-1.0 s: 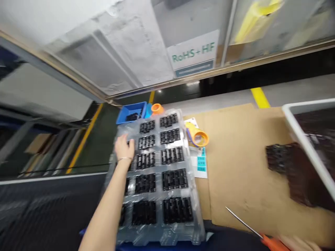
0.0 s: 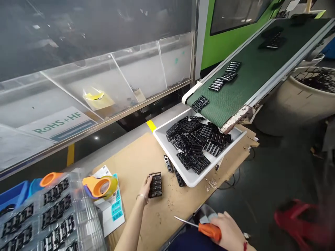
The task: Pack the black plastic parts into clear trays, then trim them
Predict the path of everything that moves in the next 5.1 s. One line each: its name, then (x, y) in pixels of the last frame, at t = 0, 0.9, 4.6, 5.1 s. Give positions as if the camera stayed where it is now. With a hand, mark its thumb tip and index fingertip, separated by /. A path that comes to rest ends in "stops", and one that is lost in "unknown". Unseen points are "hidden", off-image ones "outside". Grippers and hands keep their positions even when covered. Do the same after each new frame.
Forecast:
orange air blow gun: (208, 230) (203, 173) stops
clear tray full of black parts: (44, 220) (44, 220) hidden outside
black plastic part: (155, 185) (145, 226) hidden hidden
left hand: (152, 174)/(154, 173) (146, 214)/(145, 208) outside outside

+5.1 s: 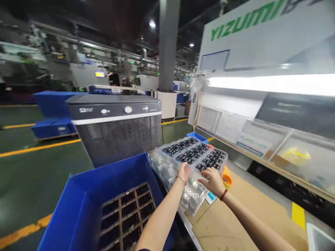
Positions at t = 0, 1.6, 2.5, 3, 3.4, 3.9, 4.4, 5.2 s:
clear tray full of black parts: (194, 154) hidden (127, 215) (149, 202) hidden hidden hidden hidden
black plastic part: hidden hidden hidden outside outside outside (225, 241) (201, 185)
right hand: (197, 176)/(201, 176) (177, 228)/(171, 218) outside outside outside outside outside outside

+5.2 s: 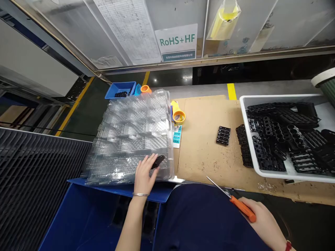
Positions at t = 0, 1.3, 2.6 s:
orange air blow gun: (241, 206) (265, 233) (243, 206)
black plastic part: (224, 135) (219, 148) (158, 143)
left hand: (158, 168)/(158, 156) (226, 141)/(222, 135) (162, 145)/(159, 136)
right hand: (235, 207)/(236, 210) (262, 230)/(261, 239) (237, 204)/(235, 203)

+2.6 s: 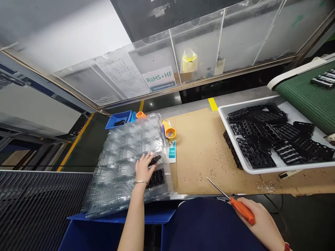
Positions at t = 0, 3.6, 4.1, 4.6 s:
orange air blow gun: (240, 208) hidden (247, 209) (248, 214)
left hand: (157, 162)/(155, 154) (155, 148)/(152, 141) (153, 146)/(148, 141) (161, 143)/(156, 138)

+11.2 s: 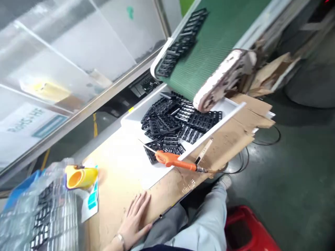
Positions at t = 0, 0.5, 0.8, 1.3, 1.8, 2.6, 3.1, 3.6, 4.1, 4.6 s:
black plastic part: hidden hidden hidden hidden hidden (112, 216) (112, 216) (108, 204) (97, 218) outside
slim utility knife: (204, 151) (204, 151) (204, 151) (204, 151) (199, 162) (207, 186) (142, 154) (163, 182) (162, 197) (170, 248)
left hand: (148, 225)/(148, 202) (152, 232)/(150, 205) (161, 237)/(156, 206) (162, 220)/(158, 198) (158, 217)/(156, 199) (157, 221)/(152, 204) (158, 216)/(152, 204) (157, 216)/(151, 204) (129, 215)/(138, 186) outside/(149, 244)

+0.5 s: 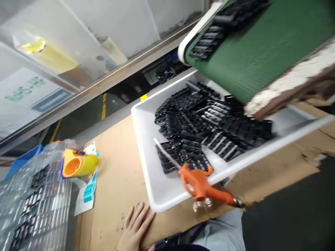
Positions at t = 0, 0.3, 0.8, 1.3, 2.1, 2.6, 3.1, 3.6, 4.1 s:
black plastic part: hidden hidden hidden hidden outside outside (105, 230) outside outside
slim utility knife: (234, 165) (234, 165) (234, 165) (222, 175) (229, 208) (157, 154) (177, 194) (175, 217) outside
left hand: (151, 239)/(153, 210) outside/(161, 213) (164, 229)/(163, 203) (161, 227)/(162, 204) (159, 230)/(157, 210) (160, 224)/(157, 210) (160, 224)/(155, 211) (131, 235)/(145, 190) outside

